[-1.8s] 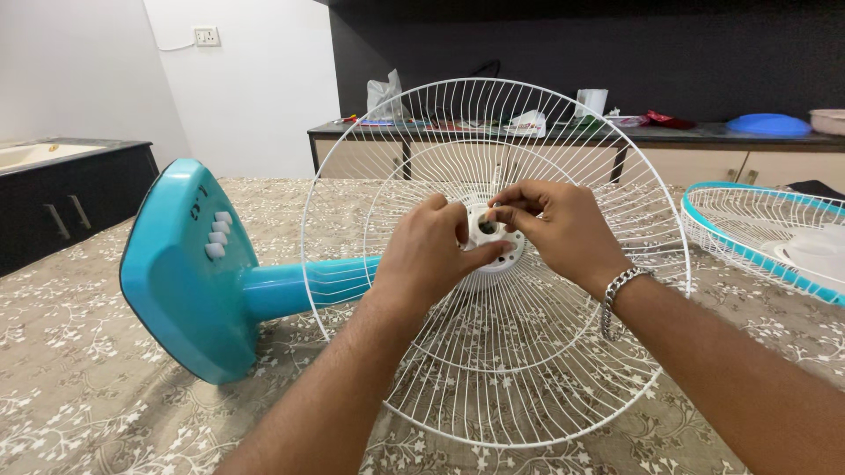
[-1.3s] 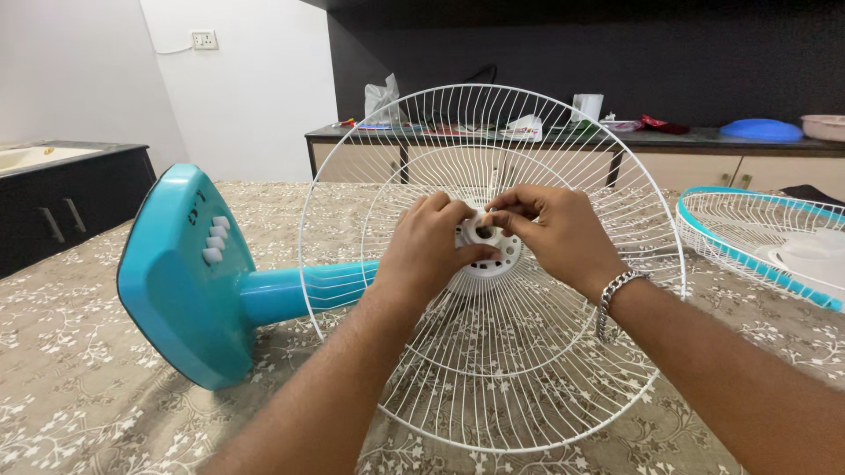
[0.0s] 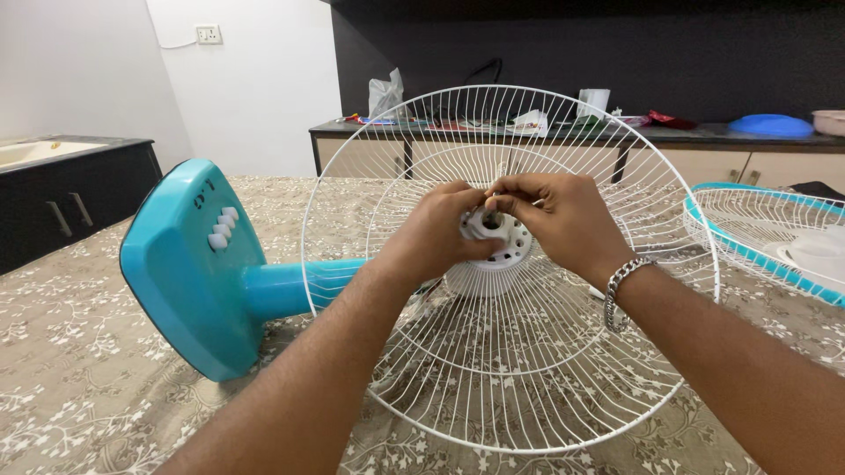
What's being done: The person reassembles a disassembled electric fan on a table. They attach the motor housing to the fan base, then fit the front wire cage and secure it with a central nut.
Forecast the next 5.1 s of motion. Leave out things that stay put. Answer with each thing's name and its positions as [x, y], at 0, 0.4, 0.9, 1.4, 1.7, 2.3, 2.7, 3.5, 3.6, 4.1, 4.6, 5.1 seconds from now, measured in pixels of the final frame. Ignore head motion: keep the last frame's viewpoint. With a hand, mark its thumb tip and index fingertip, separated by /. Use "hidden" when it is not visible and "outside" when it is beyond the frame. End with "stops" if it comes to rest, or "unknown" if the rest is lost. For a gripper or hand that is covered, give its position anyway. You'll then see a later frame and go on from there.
left hand: [503, 252]/[495, 207] [510, 256]/[483, 175] [521, 241]/[483, 216] [508, 254]/[484, 215] [515, 253]/[482, 201] [511, 249]/[486, 217] [510, 246]/[469, 216] [516, 241]/[477, 208] [513, 246]/[478, 215] [512, 247]/[476, 218] [516, 246]/[482, 209] [517, 248]/[470, 212]

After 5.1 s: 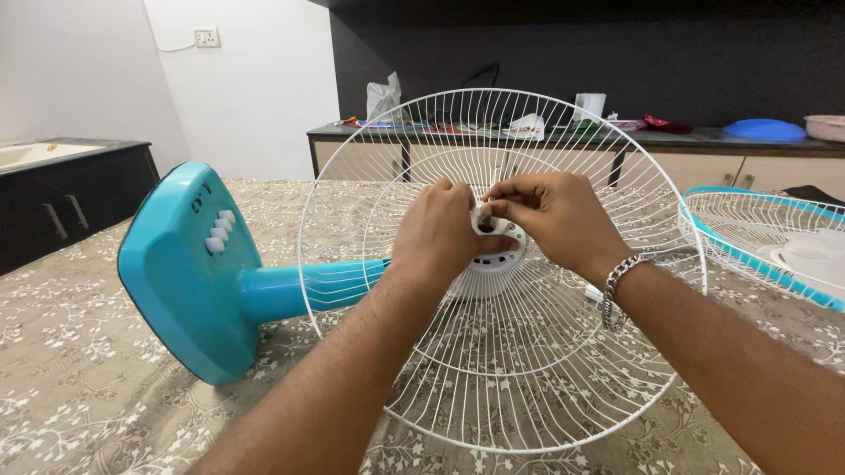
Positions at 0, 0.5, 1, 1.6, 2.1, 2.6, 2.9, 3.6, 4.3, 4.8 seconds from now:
left hand: [514, 253]/[467, 217] [499, 255]/[493, 213] [502, 253]/[487, 219] [502, 240]/[487, 184] [504, 251]/[481, 221] [502, 254]/[495, 210] [495, 261]/[458, 236] [510, 259]/[476, 224] [506, 256]/[491, 223] [506, 242]/[476, 216]

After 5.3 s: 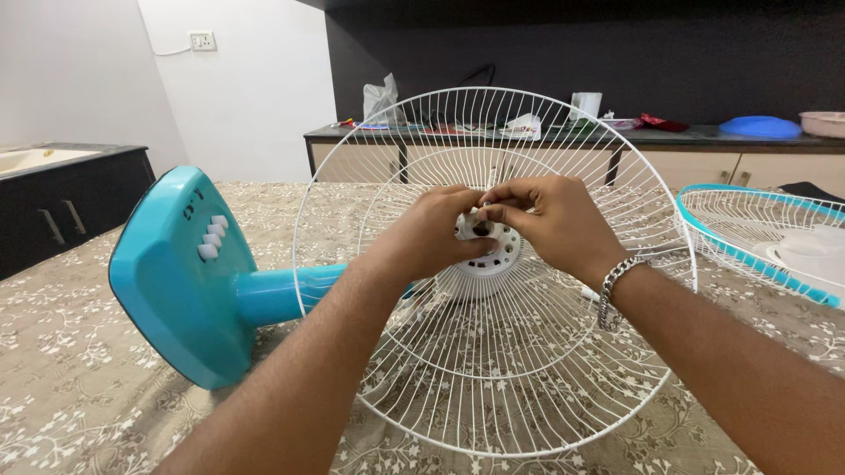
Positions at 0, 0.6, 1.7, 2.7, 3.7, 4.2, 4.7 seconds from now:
left hand: [497, 251]/[489, 216] [502, 249]/[479, 213] [495, 250]/[483, 213] [499, 268]/[467, 223] [494, 256]/[481, 211] [481, 260]/[485, 216] [497, 253]/[483, 218]

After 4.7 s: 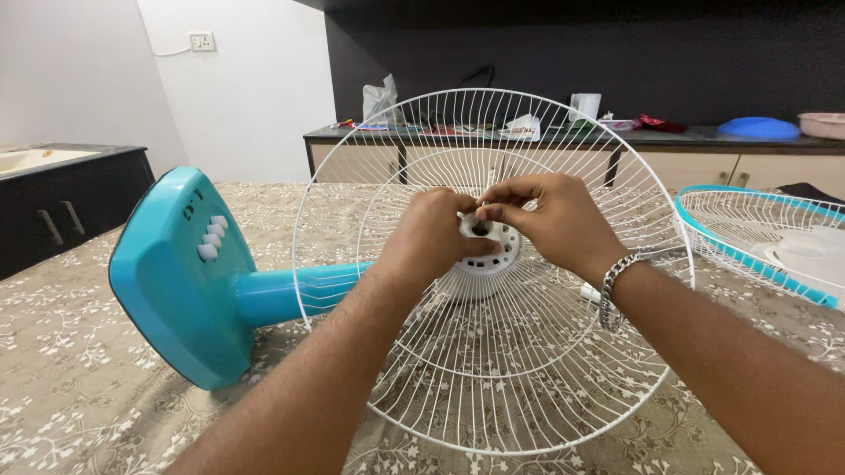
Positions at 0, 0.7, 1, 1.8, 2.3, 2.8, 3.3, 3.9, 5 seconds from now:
left hand: [496, 253]/[482, 218] [488, 257]/[483, 222] [480, 257]/[479, 224] [485, 259]/[505, 182] [506, 257]/[478, 218] [492, 263]/[478, 177] [509, 259]/[496, 173] [490, 232]/[482, 197] [489, 211]/[501, 198]
right hand: [490, 212]/[488, 206] [491, 213]/[489, 206] [491, 214]/[490, 208] [495, 214]/[490, 208] [493, 215]/[491, 208] [496, 214]/[491, 204] [496, 214]/[489, 208] [490, 214]/[496, 204] [501, 244]/[515, 226]

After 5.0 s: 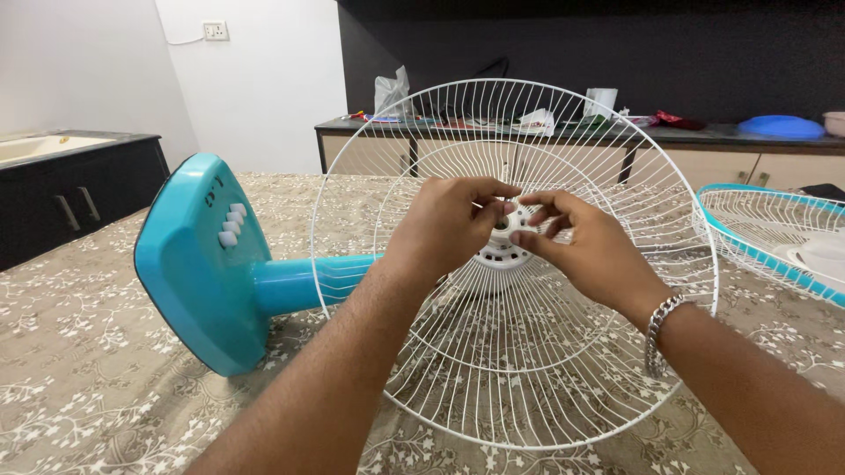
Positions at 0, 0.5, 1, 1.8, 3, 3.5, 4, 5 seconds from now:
left hand: [504, 204]/[517, 191] [499, 199]/[510, 192] [500, 207]/[506, 199] [497, 209]/[504, 202] [495, 209]/[479, 167] [530, 253]/[486, 206] [515, 244]/[495, 173] [516, 245]/[492, 158]
right hand: [515, 239]/[529, 220] [488, 248]/[507, 209] [497, 261]/[504, 208] [496, 260]/[507, 216] [501, 216]/[491, 186] [499, 210]/[488, 193] [503, 208]/[492, 197] [500, 198]/[501, 180]

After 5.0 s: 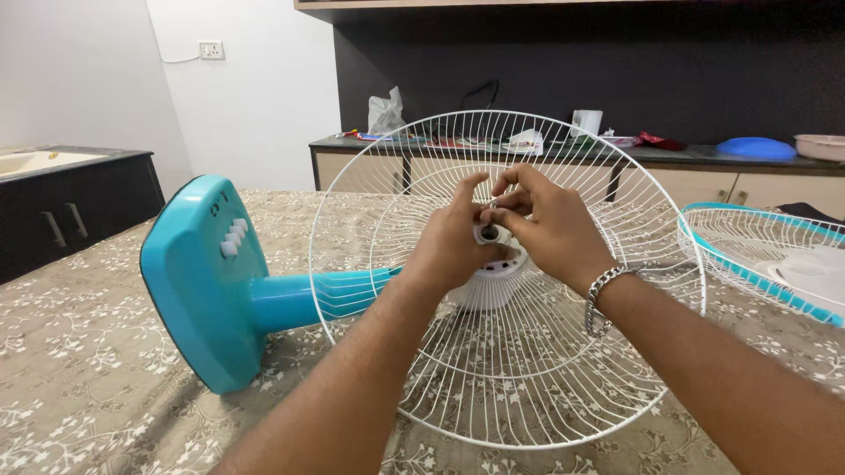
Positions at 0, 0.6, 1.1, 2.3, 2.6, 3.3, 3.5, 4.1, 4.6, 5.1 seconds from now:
left hand: [513, 256]/[490, 174] [514, 254]/[478, 172] [468, 236]/[464, 162] [474, 247]/[468, 181] [499, 259]/[470, 191] [485, 260]/[489, 163] [493, 257]/[491, 166] [517, 252]/[476, 183] [502, 260]/[496, 175] [489, 238]/[501, 161]
right hand: [497, 212]/[498, 195] [499, 209]/[499, 201] [497, 215]/[499, 205] [492, 220]/[498, 210] [492, 218]/[498, 208] [491, 216]/[499, 208] [492, 217]/[500, 208] [497, 214]/[501, 205] [500, 217]/[503, 209] [497, 222]/[501, 216]

